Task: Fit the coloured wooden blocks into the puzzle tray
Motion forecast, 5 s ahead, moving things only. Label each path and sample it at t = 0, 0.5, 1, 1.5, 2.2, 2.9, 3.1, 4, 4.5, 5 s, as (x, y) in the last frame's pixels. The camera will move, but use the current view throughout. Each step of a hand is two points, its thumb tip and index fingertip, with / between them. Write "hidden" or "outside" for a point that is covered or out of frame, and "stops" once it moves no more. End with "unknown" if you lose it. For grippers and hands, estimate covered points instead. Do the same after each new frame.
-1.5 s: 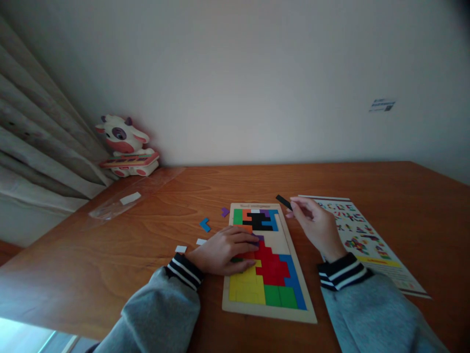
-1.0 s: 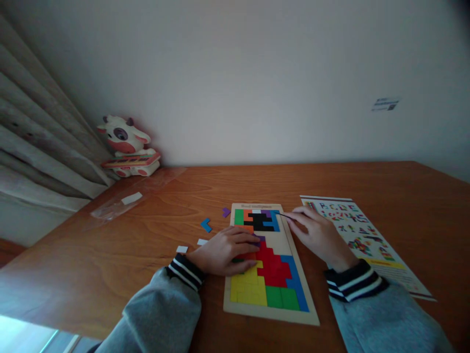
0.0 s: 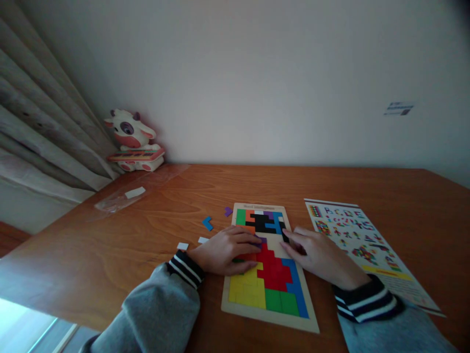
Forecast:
black straight block: (284, 235) (285, 228) (288, 226) (281, 225) stops
blue L-shaped block: (208, 223) (208, 223) (208, 223) (208, 223) (205, 222) (218, 219) (221, 220) (259, 250) (255, 242) (259, 237)
purple wooden block: hidden hidden hidden hidden (292, 221) (293, 220) (293, 219) (276, 238) (265, 251) (257, 244)
left hand: (256, 267)/(264, 254) (256, 267)/(264, 254) (247, 247)/(263, 246) (255, 263)/(265, 261) (218, 218)/(201, 225) (219, 220)/(212, 223) (224, 224)/(218, 223) (256, 258)/(253, 250) (265, 262)/(259, 234) (257, 250)/(257, 228)
right hand: (284, 242)/(279, 233) (283, 236)/(279, 226) (283, 232)/(280, 222) (265, 262)/(259, 250) (287, 225)/(287, 227) (286, 224)/(285, 225) (286, 224)/(285, 226) (263, 255)/(260, 253) (265, 243)/(255, 241) (270, 239)/(262, 236)

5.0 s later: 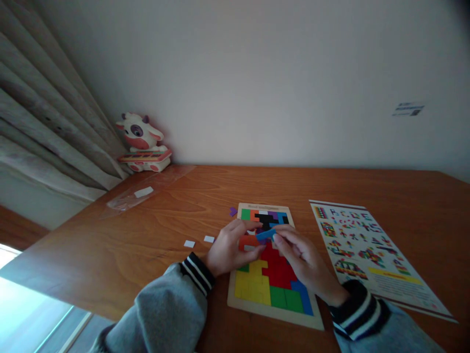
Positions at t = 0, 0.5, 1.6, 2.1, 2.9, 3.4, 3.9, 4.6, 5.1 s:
blue L-shaped block: (266, 234) (275, 230) (269, 235) (269, 236) (272, 232) stops
purple wooden block: (262, 243) (266, 255) (267, 256) (266, 253) (286, 225) (291, 225) (298, 223) (283, 225) (284, 219)
purple wooden block: (234, 211) (234, 211) (234, 211) (234, 211) (234, 211) (234, 211) (234, 211) (234, 211) (226, 219)
left hand: (262, 249)/(263, 228) (264, 265)/(273, 251) (264, 267)/(272, 254) (264, 263)/(271, 251) (258, 245)/(265, 239) (235, 228)/(241, 213) (234, 227)/(237, 218) (227, 246)/(226, 211) (232, 219)/(235, 217)
right hand: (276, 238)/(267, 235) (281, 233)/(275, 224) (283, 244)/(270, 236) (283, 236)/(272, 230) (291, 225)/(286, 221) (292, 225)/(287, 221) (300, 224)/(295, 222) (288, 224)/(283, 221) (285, 215)/(282, 215)

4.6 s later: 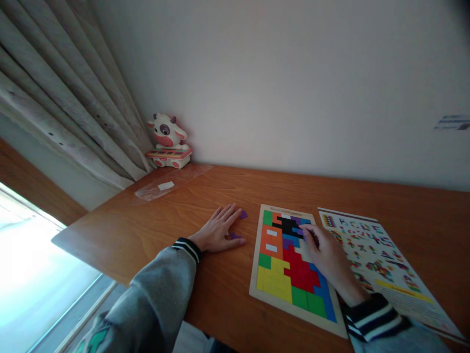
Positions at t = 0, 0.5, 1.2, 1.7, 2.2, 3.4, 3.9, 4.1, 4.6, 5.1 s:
purple wooden block: (300, 231) (301, 226) (304, 243) (293, 247) hidden (295, 250) stops
purple wooden block: (243, 214) (241, 219) hidden hidden hidden (315, 229) (312, 229) (312, 228) (302, 232) (297, 240)
purple wooden block: (234, 236) (234, 236) (234, 236) (234, 236) (234, 236) (234, 236) (234, 236) (234, 236) (238, 220) (231, 219)
left hand: (242, 244)/(243, 211) (248, 219)/(251, 218) (247, 219)/(253, 219) (253, 225)/(259, 225) (284, 249)/(297, 235) (240, 215)/(236, 220) (244, 218)/(237, 219) (245, 219)/(236, 220) (239, 226)/(234, 221) (238, 222)/(227, 221)
right hand: (305, 231)/(299, 228) (303, 222)/(299, 221) (303, 236)/(303, 236) (296, 244)/(296, 249) (285, 246)/(281, 245) (320, 228)/(317, 224) (316, 230)/(313, 225) (315, 230)/(316, 228) (309, 237)/(301, 232) (304, 247)/(295, 241)

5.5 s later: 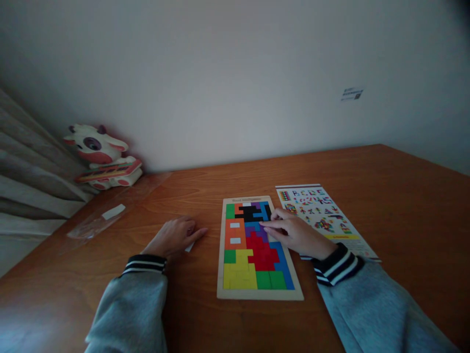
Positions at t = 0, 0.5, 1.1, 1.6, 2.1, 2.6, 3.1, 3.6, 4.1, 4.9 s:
purple wooden block: (202, 234) (219, 237) (240, 242) (271, 212) (269, 227) (270, 227) stops
small white block: (189, 247) (189, 247) (189, 247) (189, 247) (189, 247) (189, 247) (178, 246) hidden hidden hidden
left hand: (205, 230)/(190, 237) (201, 225)/(196, 235) (235, 235)/(236, 244) (244, 243)/(245, 248) (246, 247)/(244, 251) (244, 246)/(242, 250) (196, 235)/(183, 235) (198, 235)/(193, 239) (200, 231)/(195, 236) (220, 223)/(218, 232)
right hand: (266, 229)/(258, 225) (269, 219)/(263, 214) (248, 243)/(246, 232) (269, 216)/(268, 215) (272, 230)/(265, 228) (273, 224)/(265, 221) (275, 217)/(270, 214) (276, 224)/(271, 222) (277, 234)/(274, 233) (270, 226)/(267, 226)

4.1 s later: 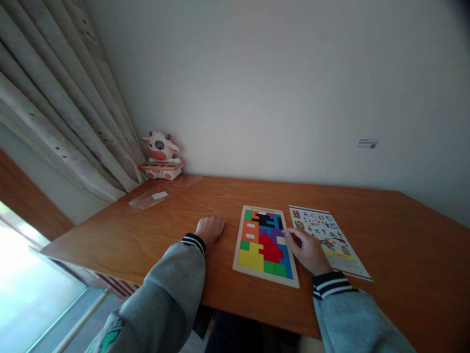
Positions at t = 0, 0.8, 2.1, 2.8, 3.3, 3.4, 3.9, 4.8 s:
left hand: (225, 222)/(219, 226) (242, 219)/(238, 226) (268, 218)/(262, 226) (270, 220)/(266, 227) (268, 221)/(269, 224) (268, 223)/(270, 225) (269, 226)/(271, 226) (270, 226)/(272, 228)
right hand: (286, 234)/(283, 235) (282, 226)/(279, 228) (285, 239)/(281, 240) (284, 244)/(279, 239) (282, 247)/(278, 237) (282, 246)/(278, 238) (286, 242)/(280, 238) (286, 237)/(285, 240)

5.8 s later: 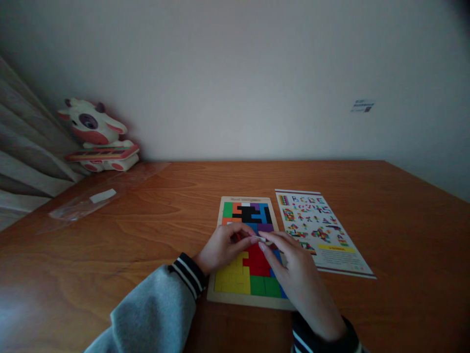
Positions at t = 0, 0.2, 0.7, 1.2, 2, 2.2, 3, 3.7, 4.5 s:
small white block: (261, 239) (264, 238) (269, 240) (270, 240) stops
left hand: (258, 239)/(255, 238) (258, 239)/(257, 238) (256, 236)/(256, 239) (256, 237)/(257, 239) (256, 239)/(257, 241) (256, 238)/(257, 241) (230, 206)/(232, 210) (221, 268)/(216, 243) (236, 319)/(223, 269)
right hand: (265, 243)/(258, 235) (272, 241)/(264, 238) (276, 242)/(270, 240) (279, 242)/(269, 236) (269, 260)/(267, 243) (266, 257)/(266, 242) (284, 240)/(282, 225) (291, 274)/(288, 253) (286, 302)/(293, 275)

